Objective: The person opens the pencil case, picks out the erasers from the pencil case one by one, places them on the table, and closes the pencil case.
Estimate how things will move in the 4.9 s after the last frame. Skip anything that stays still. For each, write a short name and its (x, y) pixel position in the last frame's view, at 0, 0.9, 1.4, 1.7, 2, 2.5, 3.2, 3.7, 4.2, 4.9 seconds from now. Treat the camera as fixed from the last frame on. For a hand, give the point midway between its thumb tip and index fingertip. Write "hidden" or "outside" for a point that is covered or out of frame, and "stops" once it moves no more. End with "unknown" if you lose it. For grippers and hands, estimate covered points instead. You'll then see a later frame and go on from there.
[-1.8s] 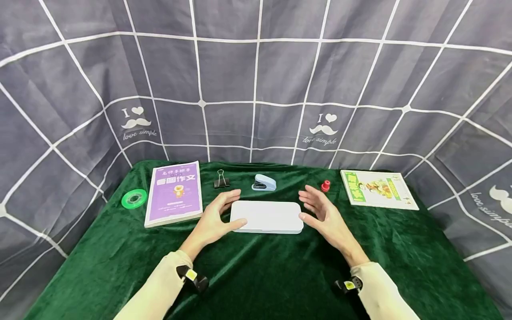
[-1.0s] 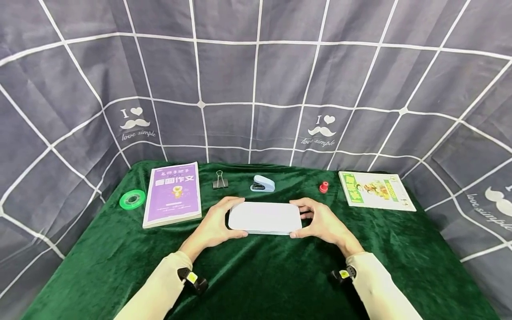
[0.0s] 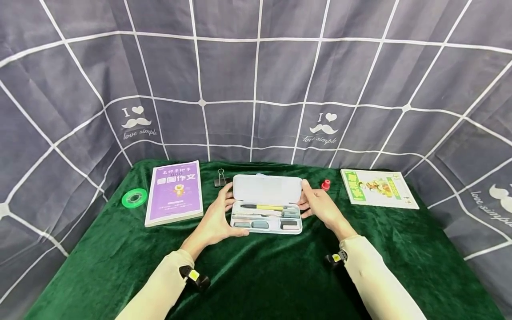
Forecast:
light teal rectangular eraser: (291, 214) (290, 214) (310, 203) (347, 208) (349, 216) stops
light gray rectangular eraser: (290, 209) (290, 209) (290, 209) (290, 209) (290, 209) (290, 209) (288, 211) (299, 204) (354, 225) (354, 237)
right hand: (302, 194) (288, 214) (315, 203) (351, 210) (352, 221) (341, 205) (291, 209) (304, 205) (360, 227) (358, 239)

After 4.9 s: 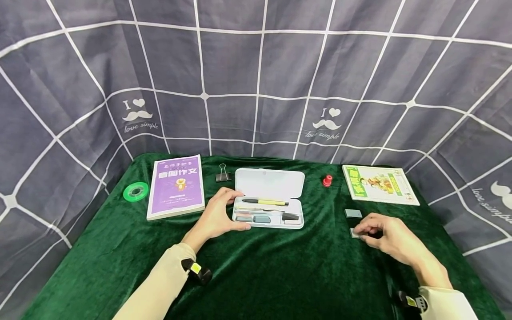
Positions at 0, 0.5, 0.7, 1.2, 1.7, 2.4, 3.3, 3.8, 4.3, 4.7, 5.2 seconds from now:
black eraser: (290, 217) (290, 217) (290, 217) (288, 216) (325, 201) (321, 210) hidden hidden (322, 210) stops
pale pink eraser: (291, 222) (291, 222) (291, 222) (291, 222) (291, 222) (291, 222) (291, 220) (292, 215) (324, 215) (324, 229) (326, 230)
right hand: (360, 235) (317, 207) (299, 208) (292, 215) (327, 202) (324, 209) (290, 224) (294, 216) (327, 217) (324, 232) (305, 207)

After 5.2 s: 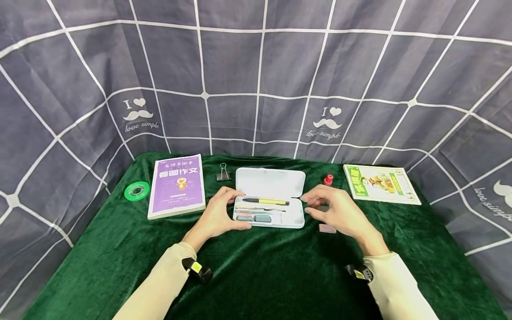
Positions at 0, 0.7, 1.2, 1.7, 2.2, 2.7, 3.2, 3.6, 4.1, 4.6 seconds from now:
blue rounded eraser: (262, 218) (261, 217) (261, 216) (304, 200) (360, 236) (365, 258) stops
right hand: (306, 206) (263, 216) (263, 218) (307, 202) (362, 240) (364, 261) (351, 233) (297, 204) (263, 213) (264, 219)

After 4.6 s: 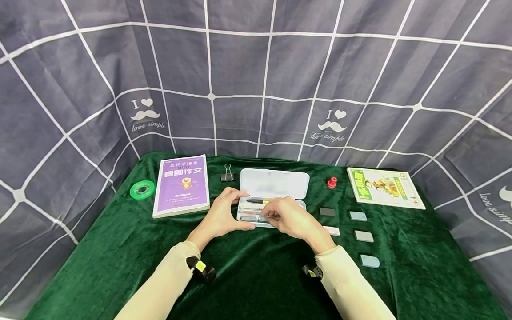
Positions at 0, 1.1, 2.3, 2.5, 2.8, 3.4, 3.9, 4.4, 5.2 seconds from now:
white eraser: (273, 219) (369, 245) (378, 287) stops
salmon pink eraser: (249, 214) (249, 214) (249, 214) (249, 214) (249, 214) (249, 214) (248, 214) (255, 202) (332, 231)
right hand: (268, 219) (371, 249) (379, 276) (370, 252) (337, 212) (261, 201) (246, 216) (255, 202) (334, 236)

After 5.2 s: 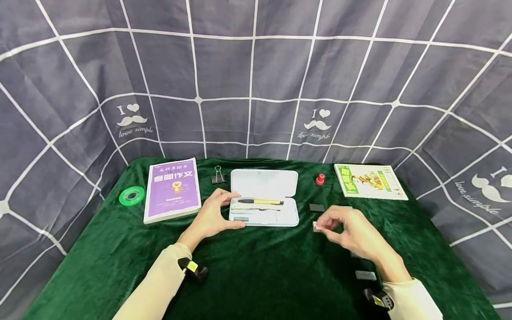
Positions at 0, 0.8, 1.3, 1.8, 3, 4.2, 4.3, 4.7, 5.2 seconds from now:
salmon pink eraser: (321, 226) (324, 248) stops
gray-blue rounded eraser: (241, 219) (241, 219) (241, 219) (240, 217) (318, 225) (335, 273) stops
right hand: (323, 230) (324, 250) (273, 205) (240, 219) (319, 225) (327, 247) (322, 231) (299, 184) (297, 186)

